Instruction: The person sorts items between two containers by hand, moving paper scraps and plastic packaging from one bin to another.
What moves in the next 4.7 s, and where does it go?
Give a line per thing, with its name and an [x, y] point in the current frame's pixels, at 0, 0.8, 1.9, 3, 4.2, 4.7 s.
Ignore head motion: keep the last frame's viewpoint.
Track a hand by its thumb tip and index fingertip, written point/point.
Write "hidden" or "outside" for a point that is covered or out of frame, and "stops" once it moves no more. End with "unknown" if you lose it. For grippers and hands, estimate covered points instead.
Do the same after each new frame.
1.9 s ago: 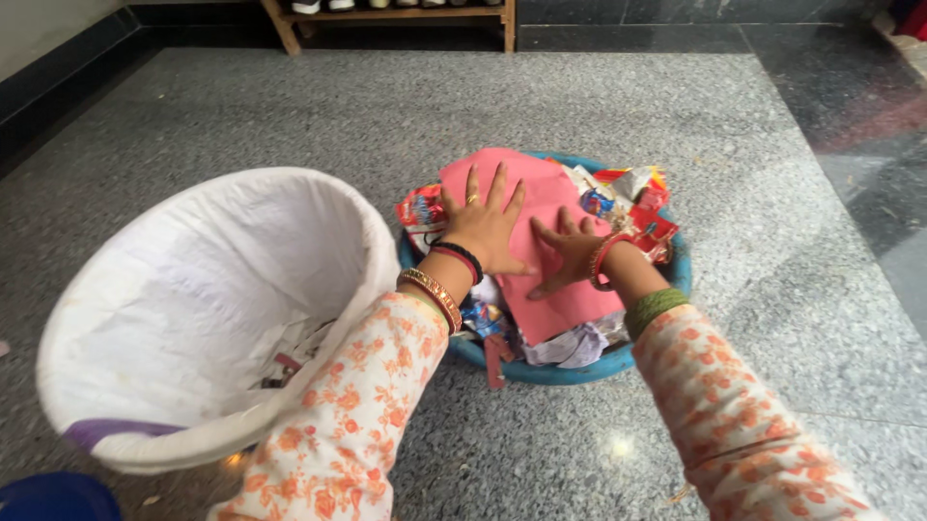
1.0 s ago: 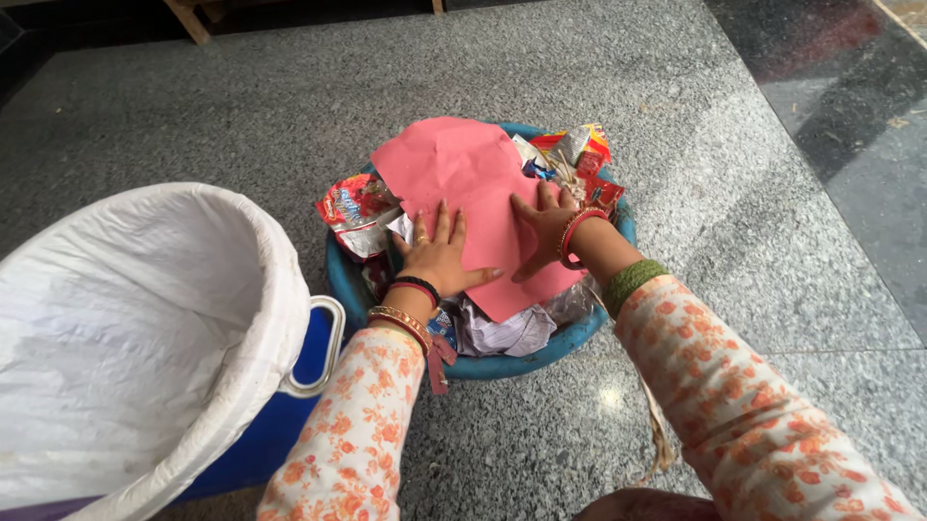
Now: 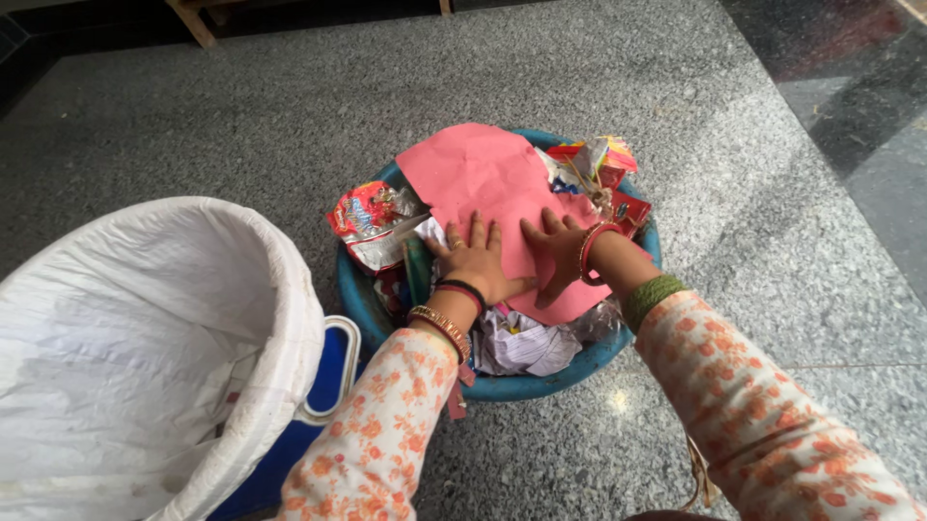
blue bin with white liner: [162, 362] [162, 362] [38, 403] [124, 394] stops
left hand: [536, 289]/[493, 221] [490, 285]/[446, 193] [173, 436]/[164, 370] [309, 407]/[265, 312] [496, 256]/[484, 222] [493, 256]/[481, 226]
right hand: [547, 315]/[523, 221] [497, 288]/[457, 180] [234, 378]/[165, 331] [463, 235]/[473, 145] [518, 301]/[506, 218] [517, 294]/[500, 222]

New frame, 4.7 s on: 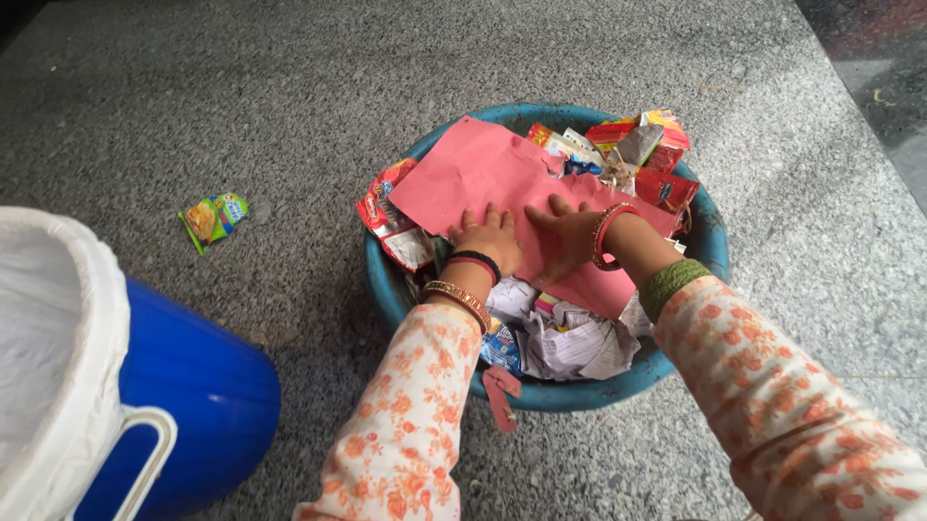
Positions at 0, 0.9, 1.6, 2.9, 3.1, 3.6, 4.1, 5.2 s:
large pink paper sheet: [521, 205] [537, 212] [540, 212] [528, 202] [532, 210] [567, 238] stops
small pink paper scrap: [500, 397] [500, 397] [500, 397] [500, 397] [500, 397] [500, 397] [500, 397] [512, 454]
left hand: [518, 246]/[505, 211] [483, 205]/[465, 176] [477, 212]/[472, 204] [466, 345]/[475, 222] [468, 346]/[477, 225] [490, 344]/[495, 238] [512, 411]/[536, 293] [503, 466]/[494, 443]
right hand: [544, 293]/[528, 208] [554, 298]/[548, 204] [560, 297]/[540, 210] [592, 375]/[534, 266] [595, 375]/[536, 266] [634, 414]/[576, 304] [630, 406]/[583, 296] [551, 474]/[528, 459]

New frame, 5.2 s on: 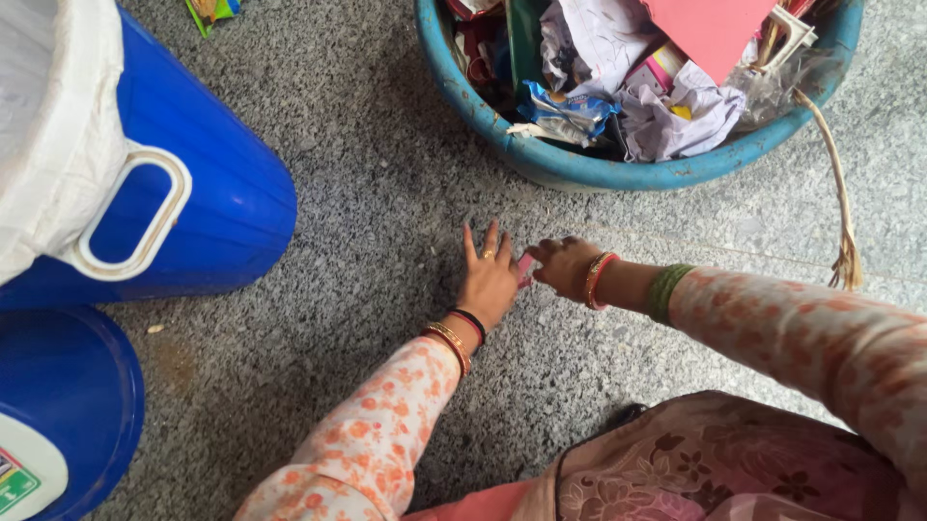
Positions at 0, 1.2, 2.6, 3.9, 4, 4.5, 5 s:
small pink paper scrap: [524, 266] hidden hidden outside stops
left hand: [513, 278]/[508, 259] [510, 272]/[507, 267] outside [563, 88]/[577, 21] [568, 75]/[580, 16] [569, 120]/[586, 8] [536, 175]/[534, 69]
right hand: [558, 292]/[538, 278] [555, 307]/[518, 260] [633, 41]/outside [641, 137]/[611, 29] [647, 135]/[615, 34] [635, 137]/[616, 19] [568, 196]/[545, 119]

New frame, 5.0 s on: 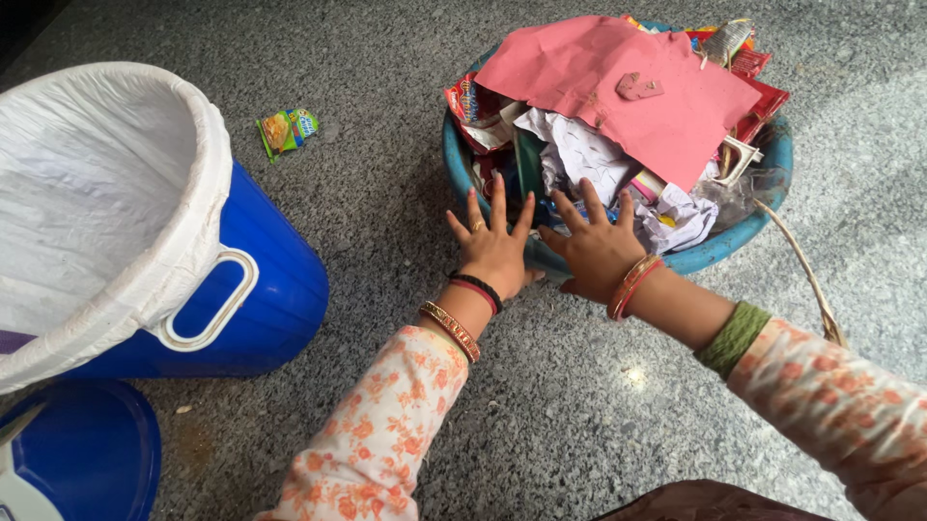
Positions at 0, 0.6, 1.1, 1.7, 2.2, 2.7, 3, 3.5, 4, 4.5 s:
teal plastic tub of waste: [617, 155] [624, 142] [627, 142] [637, 144] [622, 161] [572, 193] [564, 195] [583, 210] [574, 219] [557, 221]
left hand: [537, 276]/[531, 193] [567, 266]/[553, 189] [574, 262]/[563, 187] [548, 260]/[545, 212] [531, 273]/[528, 245] [496, 308]/[509, 290] [490, 311]/[500, 293] [487, 350]/[493, 291] [478, 365]/[493, 308] [482, 351]/[501, 314]
right hand: [566, 295]/[542, 232] [609, 265]/[597, 251] [613, 262]/[610, 251] [609, 246]/[611, 248] [604, 284]/[597, 278] [582, 326]/[578, 315] [576, 342]/[569, 318] [554, 331]/[550, 311] [568, 353]/[565, 342] [576, 353]/[577, 346]

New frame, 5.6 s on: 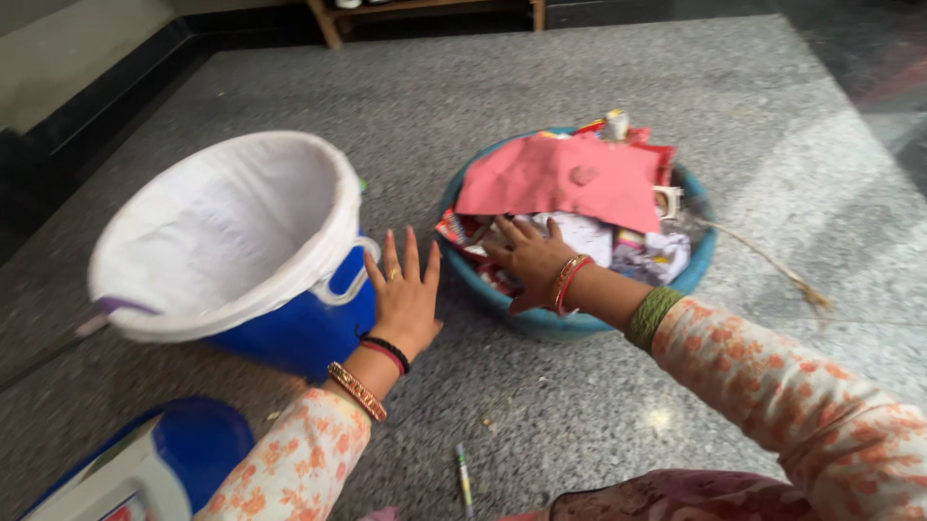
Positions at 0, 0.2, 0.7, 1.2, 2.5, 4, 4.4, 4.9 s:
blue bin with white liner: [243, 253] [243, 253] [270, 245] [252, 232] [321, 259] [357, 282] [352, 281] [347, 278]
left hand: [438, 328]/[432, 242] [372, 320]/[357, 235] [316, 323]/[277, 268] [367, 357]/[335, 294] [173, 292]/[105, 228] [130, 328]/[94, 274] [122, 325]/[87, 273] [121, 327]/[86, 274]
right hand: [516, 318]/[486, 243] [461, 316]/[417, 230] [351, 336]/[282, 262] [390, 335]/[343, 295] [448, 337]/[415, 338] [361, 283]/[309, 243] [363, 298]/[317, 253] [348, 374]/[294, 340]

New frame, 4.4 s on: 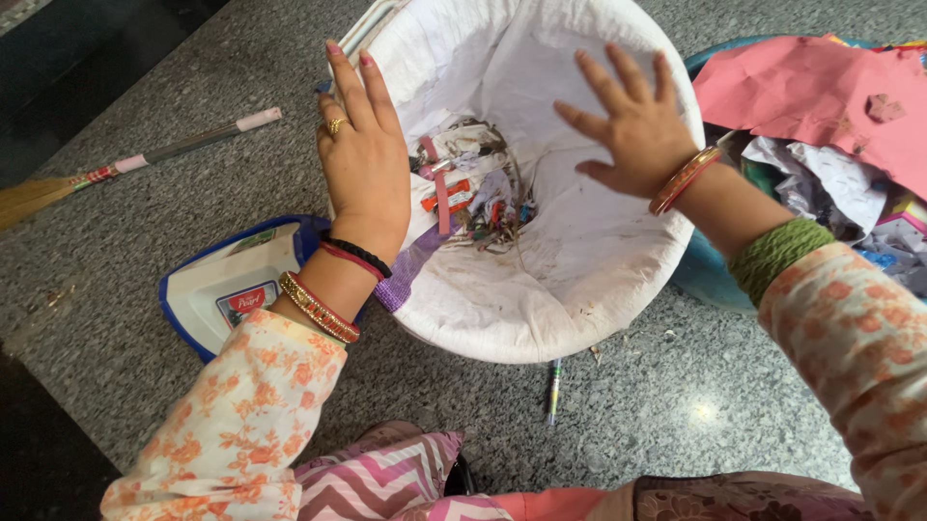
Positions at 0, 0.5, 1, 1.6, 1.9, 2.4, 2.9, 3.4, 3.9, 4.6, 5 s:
blue bin with white liner: [514, 162] [511, 159] [510, 153] [531, 156] [534, 155] [542, 157] [540, 170] [542, 166] [530, 170] [521, 180] [516, 179]
handful of wrapper scraps: hidden hidden hidden hidden hidden hidden hidden [492, 234] [539, 225] [708, 87] [863, 79]
left hand: [361, 122]/[355, 51] [355, 125]/[347, 55] [342, 133]/[338, 58] [368, 148]/[355, 75] [365, 145]/[360, 73] [359, 143]/[367, 73] [360, 155]/[370, 90] [363, 151]/[374, 80] [353, 147]/[366, 71] [358, 144]/[379, 64] [358, 138]/[378, 58]
right hand: [581, 172]/[555, 104] [538, 248]/[497, 194] [505, 269]/[490, 216] [518, 261]/[500, 204] [507, 258]/[487, 199] [501, 270]/[490, 241] [490, 247]/[483, 202] [498, 243]/[505, 250] [553, 228]/[541, 231] [773, 96]/[732, 69] [902, 79]/[889, 61]

